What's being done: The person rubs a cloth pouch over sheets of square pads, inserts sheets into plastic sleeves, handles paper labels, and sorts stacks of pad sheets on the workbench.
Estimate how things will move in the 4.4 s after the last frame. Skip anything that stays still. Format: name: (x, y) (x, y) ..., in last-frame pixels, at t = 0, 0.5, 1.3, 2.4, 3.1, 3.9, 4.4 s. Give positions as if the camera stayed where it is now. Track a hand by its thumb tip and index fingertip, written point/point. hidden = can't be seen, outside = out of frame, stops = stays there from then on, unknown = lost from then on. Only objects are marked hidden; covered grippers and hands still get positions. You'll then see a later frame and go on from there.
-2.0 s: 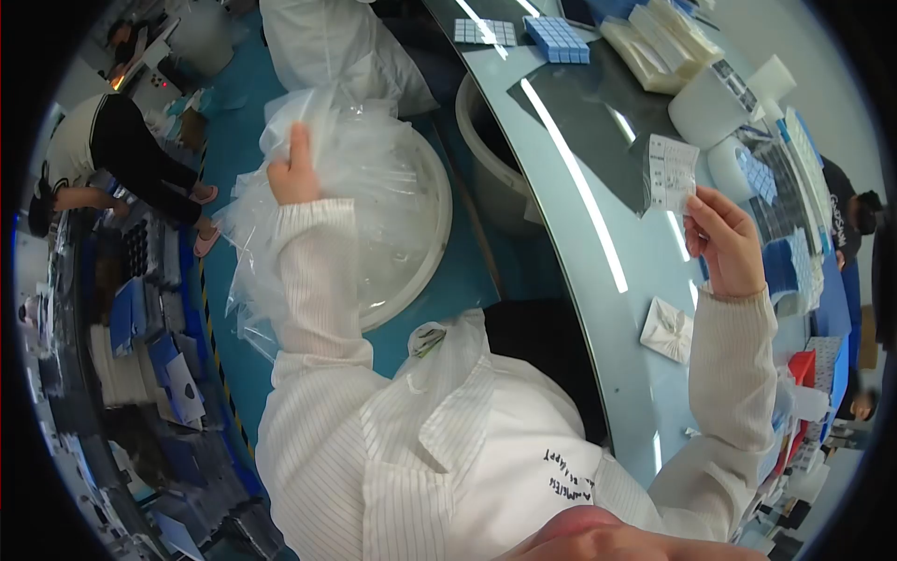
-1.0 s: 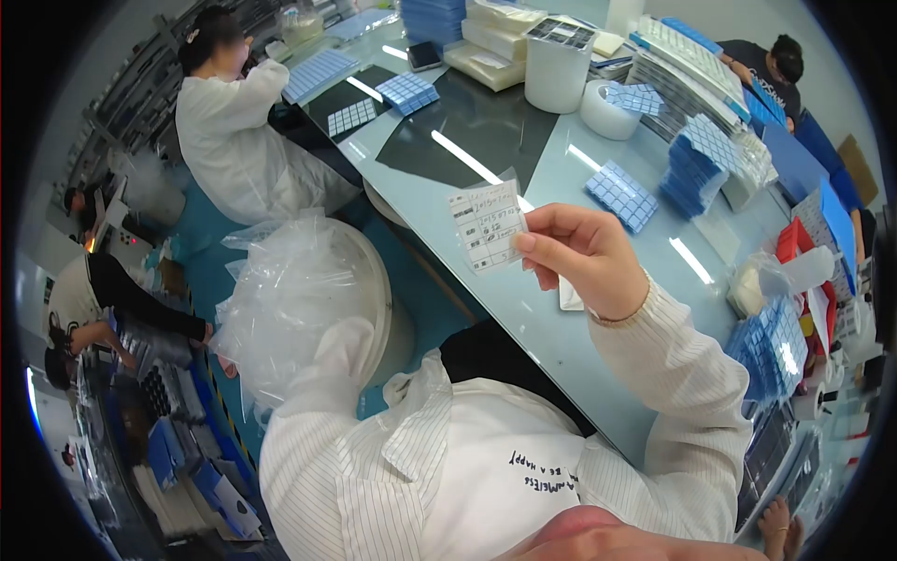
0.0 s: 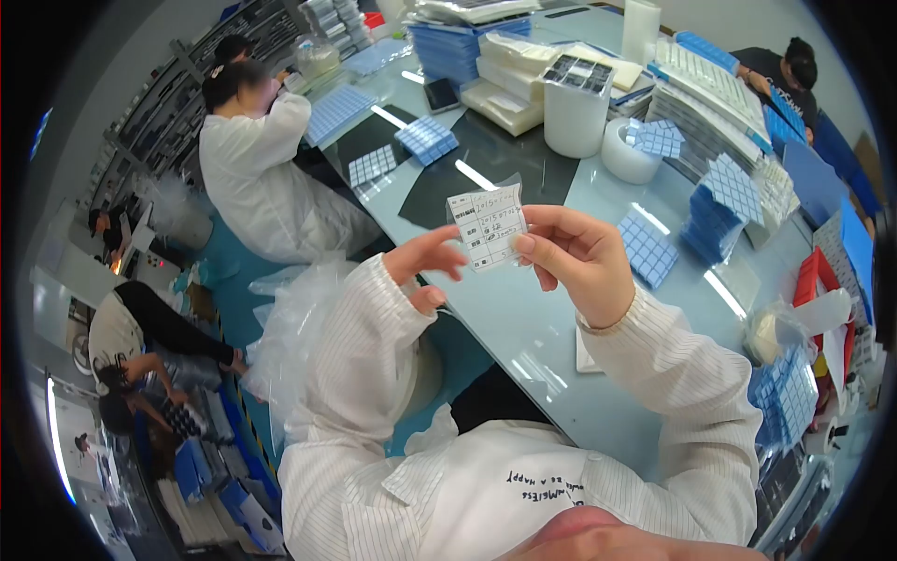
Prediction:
white printed paper label: (489, 227) (505, 85) (497, 36) (488, 12) hidden hidden hidden
white cloth pouch: (589, 352) (589, 352) (589, 352) (589, 352) (589, 352) (634, 351) (642, 346)
left hand: (453, 290)/(456, 239) (451, 27)/(448, 27) (483, 13)/(478, 7) (480, 23)/(480, 6) (581, 132)/(597, 131) (618, 362)/(644, 351) (629, 354)/(654, 350)
right hand: (520, 243)/(511, 216) (523, 94)/(521, 88) (503, 43)/(507, 44) (491, 7)/(493, 11) (590, 339)/(584, 333) outside (694, 537)/(692, 522)

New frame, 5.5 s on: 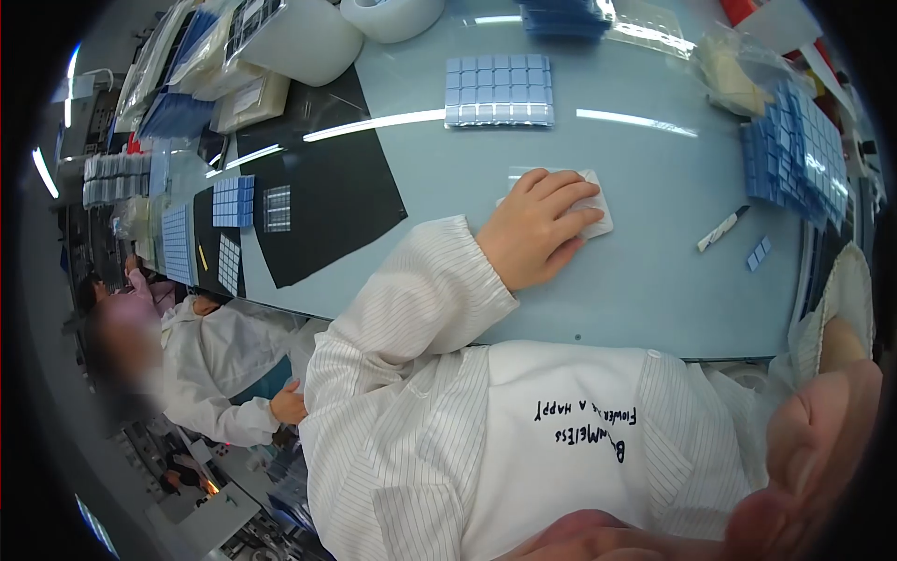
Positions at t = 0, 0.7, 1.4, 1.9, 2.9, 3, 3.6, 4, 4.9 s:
white cloth pouch: (575, 206) (467, 192) hidden hidden hidden hidden hidden (412, 186) (412, 186)
clear plastic bag of cream sheets: (736, 73) (736, 73) (736, 73) (730, 60) (674, 52) (676, 53) (689, 52) (694, 59) (714, 63)
left hand: (571, 240)/(600, 217) (473, 233)/(498, 205) (754, 66)/(770, 33) outside (659, 69)/(668, 24) (653, 78)/(669, 35) (671, 79)/(685, 33) (685, 88)/(688, 45) (696, 102)/(661, 50)
right hand: (775, 507)/(760, 517) (678, 194)/(674, 174) (691, 198)/(694, 187) (687, 194)/(691, 184) (684, 196)/(687, 187) (682, 198)/(685, 189) (675, 200)/(680, 193) (680, 197)/(685, 192) (676, 115)/(677, 100)

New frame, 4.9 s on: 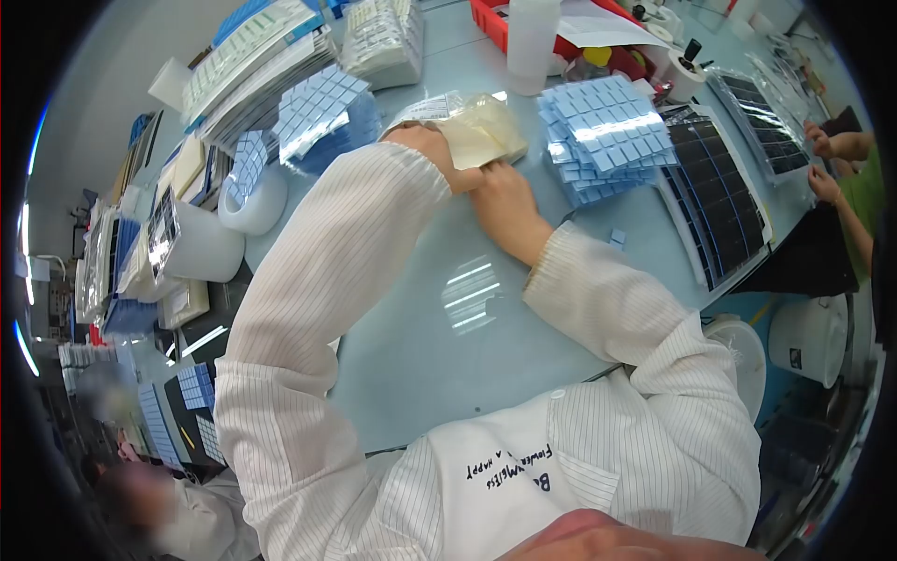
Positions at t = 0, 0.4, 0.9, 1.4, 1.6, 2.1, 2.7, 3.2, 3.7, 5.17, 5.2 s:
clear plastic bag of cream sheets: (476, 126) (464, 114) (483, 105) stops
stack of cream translucent sheets: (474, 143) (471, 174) (429, 281) (445, 275) (449, 262) (451, 270) (450, 260) (451, 254) (447, 254) (443, 288) (443, 287)
left hand: (467, 177)/(430, 149) (461, 226)/(437, 169) (422, 325)/(389, 254) (434, 318)/(402, 231) (425, 299)/(370, 227) (405, 269)/(436, 260) (401, 263)/(423, 261) (398, 263)/(415, 255) (401, 264)/(416, 255) (418, 279)/(399, 237) (411, 267)/(385, 230)
right hand: (471, 192)/(467, 178) (483, 166)/(476, 146) (470, 222)/(458, 172) (459, 265)/(451, 245) (471, 250)/(464, 239) (483, 242)/(472, 248) (491, 235)/(479, 236) (503, 224)/(491, 224) unknown

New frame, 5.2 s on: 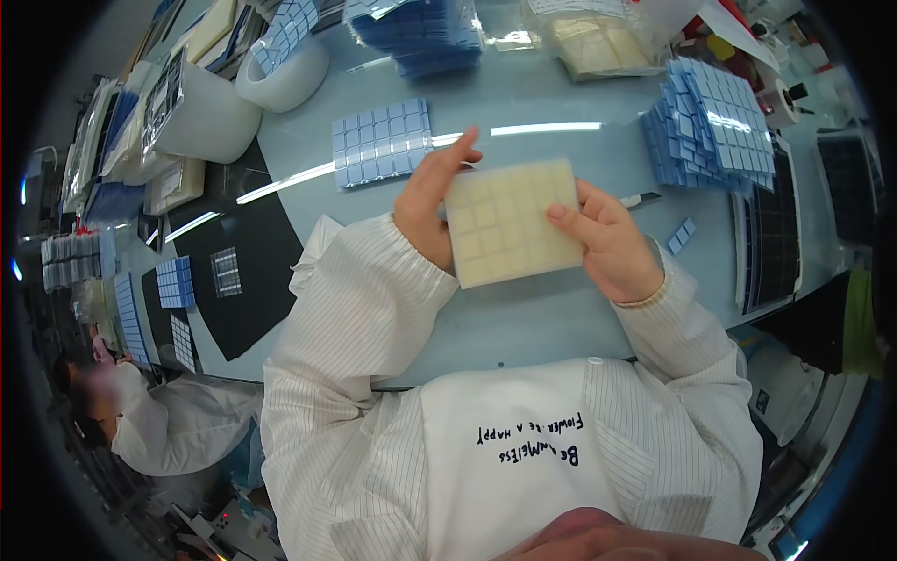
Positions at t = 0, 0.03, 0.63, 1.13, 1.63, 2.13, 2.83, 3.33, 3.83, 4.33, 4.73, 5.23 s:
stack of cream translucent sheets: (513, 223) (513, 221) (532, 193) (541, 112) (561, 121) stops
white-handled craft knife: (632, 202) (632, 202) (632, 202) (619, 204) (628, 200) (625, 186) hidden hidden (634, 184) stops
sheet of blue square pads: (383, 143) (383, 143) (383, 143) (383, 143) (383, 143) (386, 140) (500, 245) stops
clear film sheet with square patches: hidden hidden hidden hidden hidden hidden hidden (555, 121) (446, 277) (446, 285) (445, 293) (454, 312)
left hand: (490, 205)/(482, 148) (488, 188)/(465, 135) (496, 197)/(508, 190) (526, 110)/(526, 116) (487, 139)/(459, 108) (380, 178)/(384, 152) (502, 292)/(509, 277) (501, 286)/(504, 276) (456, 246)/(455, 197) (456, 253)/(461, 210) (459, 265)/(456, 259) (461, 267)/(461, 262)
right hand: (553, 206)/(532, 187) (554, 203)/(532, 184) (580, 177)/(555, 165) (620, 209)/(621, 168) (593, 239)/(606, 211) (610, 247)/(616, 225) (597, 205)/(595, 175) (591, 163)/(576, 148) (517, 304)/(500, 291) (508, 310)/(494, 301) (538, 247)/(547, 216) (532, 267)/(534, 259)

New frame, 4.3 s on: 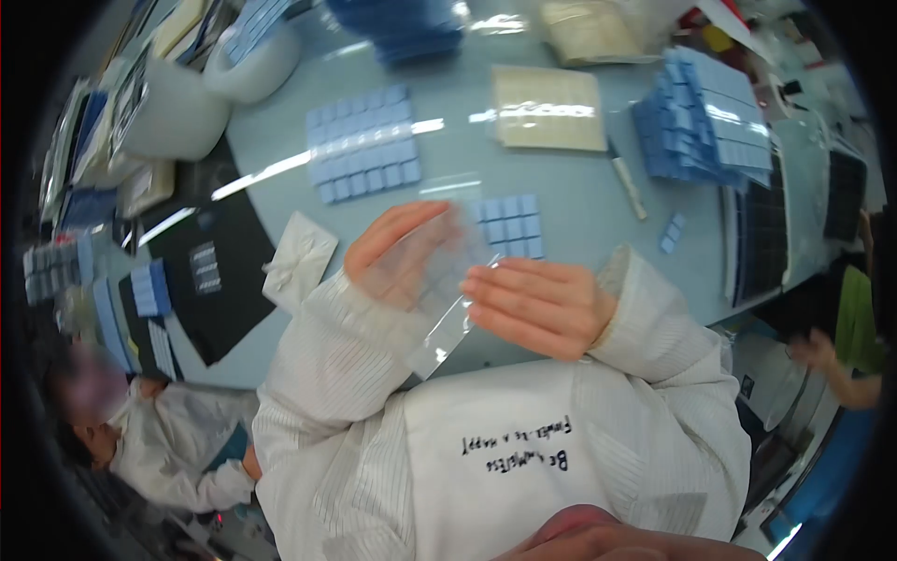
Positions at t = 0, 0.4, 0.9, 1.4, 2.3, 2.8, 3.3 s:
white cloth pouch: (299, 261) (299, 261) (299, 261) (299, 261) (306, 254) (430, 364) (444, 341)
clear film sheet with square patches: (428, 288) (427, 294) (437, 315) (497, 233) (512, 232) (496, 243) (495, 241)
plain translucent backing film: hidden hidden (399, 312) (387, 299) (365, 277) stops
left hand: (437, 251)/(442, 205) (440, 264)/(438, 257) (443, 265)/(443, 260) (354, 309)/(349, 317) (310, 294)/(294, 249) (404, 372)/(422, 347) (437, 350)/(450, 327)
right hand: (494, 312)/(481, 304) (528, 246)/(537, 212) (520, 266)/(522, 258) (568, 213)/(566, 208) (580, 186)/(578, 183) (549, 209)/(549, 207) (549, 209)/(547, 206)

